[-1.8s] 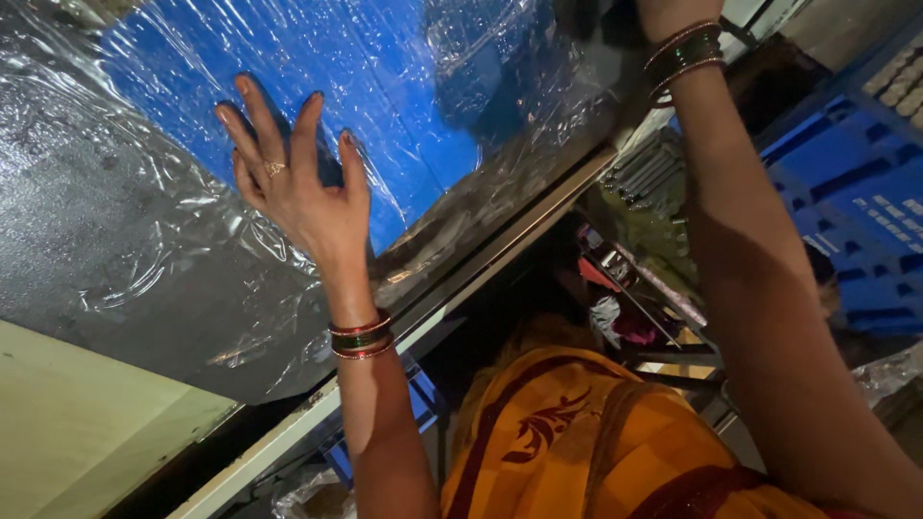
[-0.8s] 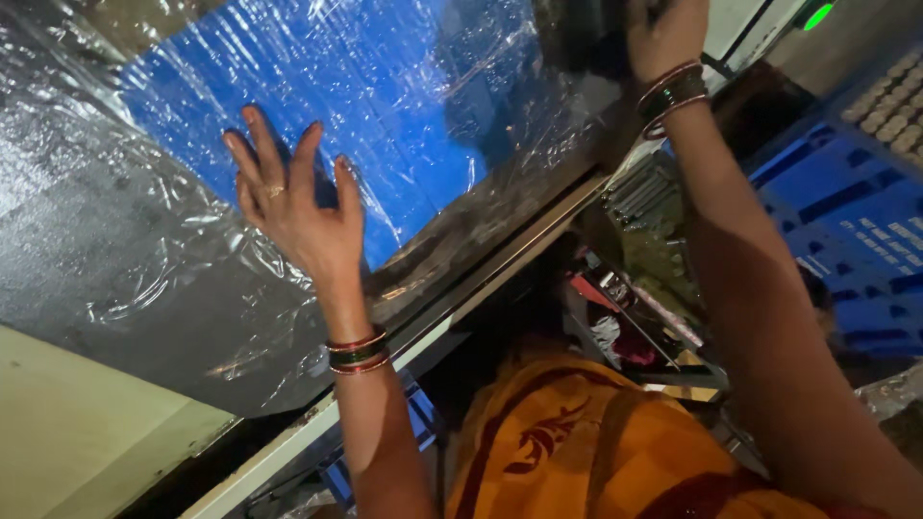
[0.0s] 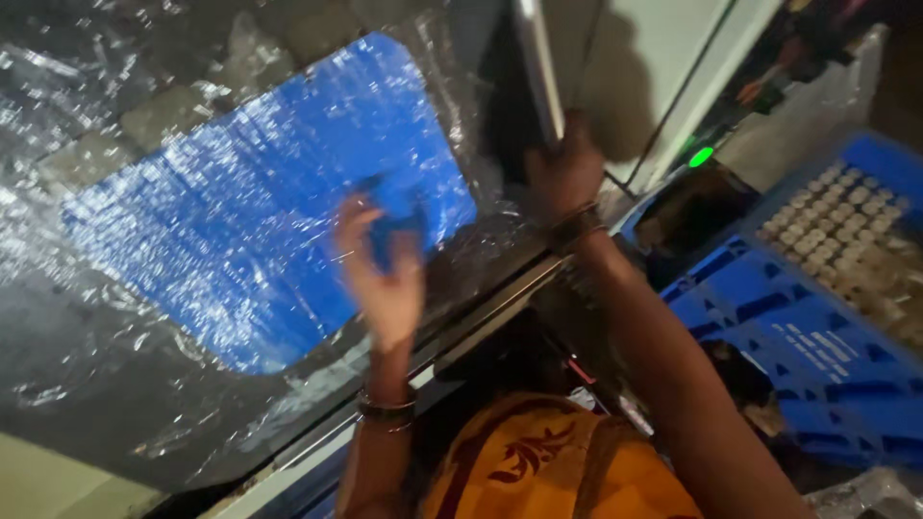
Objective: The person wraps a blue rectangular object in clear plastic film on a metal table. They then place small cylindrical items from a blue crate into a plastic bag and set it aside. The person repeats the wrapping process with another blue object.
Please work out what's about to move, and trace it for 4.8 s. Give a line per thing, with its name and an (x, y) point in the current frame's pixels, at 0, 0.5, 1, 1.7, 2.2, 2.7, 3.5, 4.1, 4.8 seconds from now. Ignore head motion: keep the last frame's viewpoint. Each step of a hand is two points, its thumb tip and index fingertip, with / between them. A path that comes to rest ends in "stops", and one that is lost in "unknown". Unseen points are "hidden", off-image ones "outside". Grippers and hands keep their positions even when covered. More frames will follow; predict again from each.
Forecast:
sliding machine door with plastic-covered blue panel: (274, 202) (281, 213) (224, 277) (107, 439) (25, 466) (47, 424) stops
slim steel rod: hidden hidden hidden (284, 210) (284, 210) (284, 210) (523, 280) (609, 339) (603, 319)
slim steel rod: hidden hidden hidden hidden hidden hidden hidden (644, 358) (408, 241)
small metal clamp: hidden hidden hidden hidden hidden hidden (528, 291) (577, 300) (628, 310)
left hand: (411, 234)/(387, 206) (575, 35)/(573, 63) (465, 138)/(468, 154) (81, 335)/(121, 305) (111, 374)/(35, 402) (264, 212)/(268, 210) (511, 287)/(514, 283) (612, 332)/(614, 335) (453, 268)/(450, 261)
right hand: (537, 147)/(560, 117) (531, 128)/(563, 70) (463, 228)/(486, 172) (689, 218)/(687, 215) (698, 167)/(693, 164) (687, 185)/(692, 184) (627, 327)/(626, 305) (640, 319)/(656, 298) (697, 190)/(693, 191)

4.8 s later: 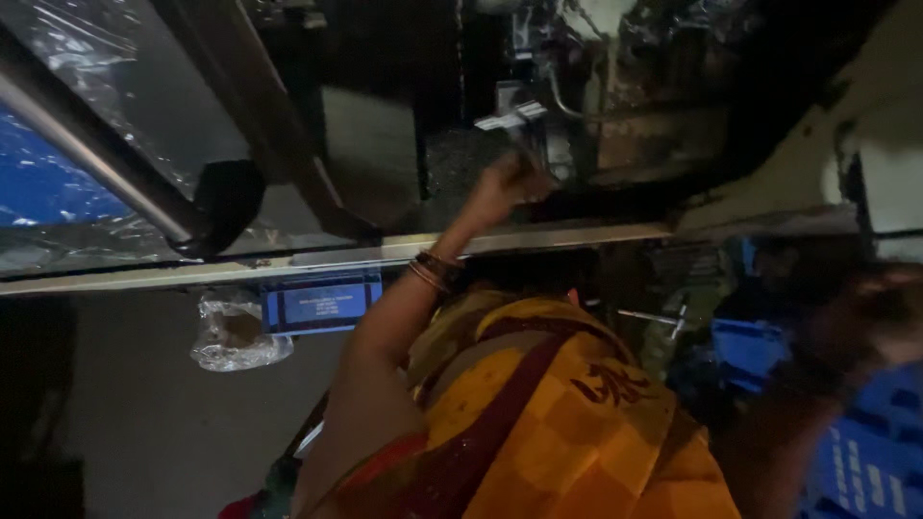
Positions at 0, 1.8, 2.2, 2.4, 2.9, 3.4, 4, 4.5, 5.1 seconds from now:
sliding machine door with plastic-covered blue panel: (43, 173) (43, 173) (43, 173) (43, 173) (43, 173) (49, 173) (158, 57) (337, 14) (525, 164)
slim steel rod: (649, 317) (649, 317) (649, 317) (649, 317) (649, 317) (649, 317) (649, 317) (647, 329) (645, 344)
slim steel rod: (512, 117) outside outside outside outside outside hidden hidden hidden
left hand: (543, 181)/(543, 170) outside outside outside (84, 154)/(38, 139) (123, 99)/(117, 91) (516, 168)/(509, 89) (698, 214)/(704, 157) (642, 357)/(667, 320)
right hand: (893, 276)/(883, 271) outside/(909, 354) outside/(917, 335) outside/(916, 317) outside (714, 263)/(708, 267) (641, 306)/(646, 300) (635, 321)/(640, 315) (646, 339)/(642, 336)

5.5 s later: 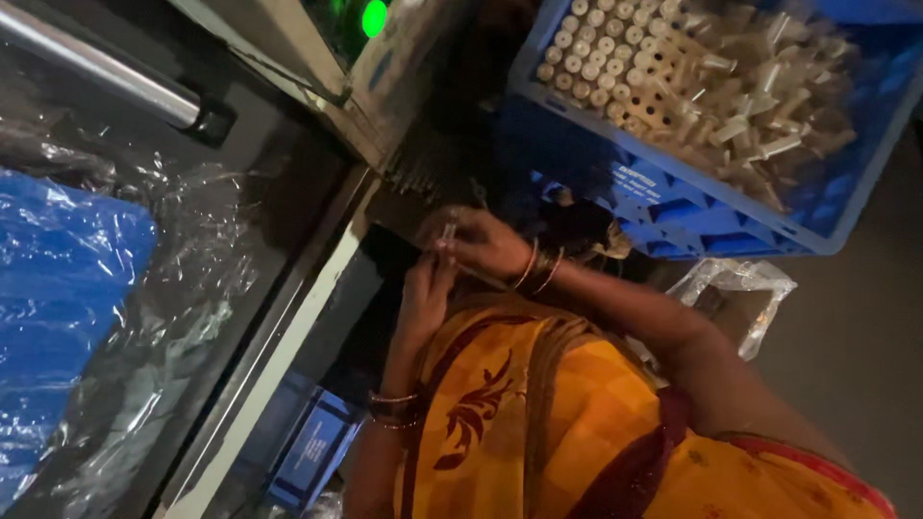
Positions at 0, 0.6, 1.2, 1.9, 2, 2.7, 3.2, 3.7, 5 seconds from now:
slim steel rod: (447, 235) (663, 76) (667, 68) hidden hidden hidden hidden hidden hidden
small metal clamp: (448, 231) (478, 200) stops
left hand: (450, 254)/(456, 237) (463, 259)/(457, 232) (463, 281)/(458, 254) (472, 285)/(469, 257) (471, 286)/(468, 258) (454, 296)/(450, 270) (442, 295)/(437, 269) (423, 300)/(419, 276) (453, 266)/(422, 252)
right hand: (443, 244)/(430, 239) (661, 63)/(672, 53) (649, 79)/(657, 69) unknown

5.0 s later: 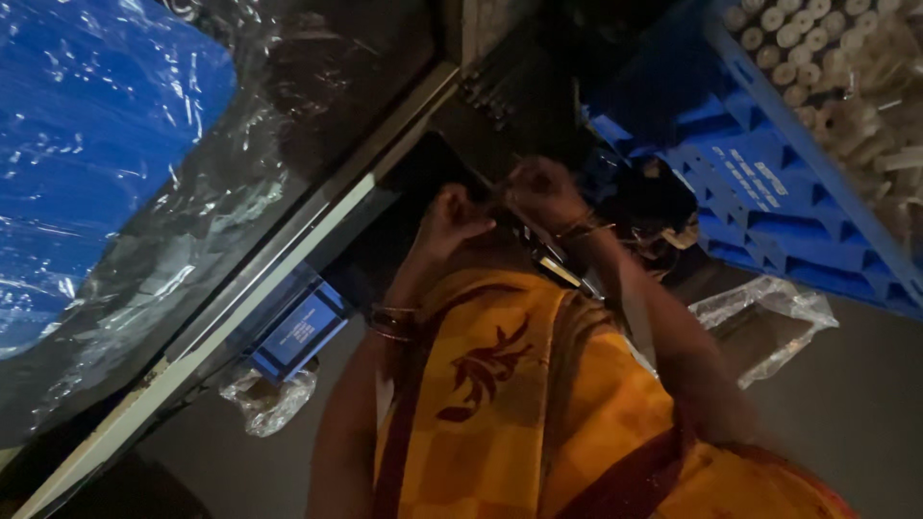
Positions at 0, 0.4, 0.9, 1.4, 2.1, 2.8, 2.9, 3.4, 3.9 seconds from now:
slim steel rod: (498, 195) (516, 228) (437, 199) (456, 215) (532, 189) hidden hidden hidden hidden
brown wiping rag: (660, 248) (660, 248) (660, 248) (660, 248) (628, 255) (657, 212) (667, 199) (645, 191) (477, 160)
left hand: (505, 216)/(476, 190) (535, 226)/(502, 223) (453, 181)/(446, 194) (482, 192)/(469, 207) (558, 186)/(549, 160) (600, 165)/(655, 181) (603, 167)/(666, 194) (623, 231)/(618, 196) (398, 179)/(398, 139)
right hand: (508, 188)/(509, 173) (538, 226)/(534, 224) (552, 171)/(542, 155) (513, 158)/(504, 141) (605, 223)/(604, 200) (616, 207)/(640, 173) (634, 187)/(645, 158) (611, 186)/(620, 153) (474, 133)/(458, 101)

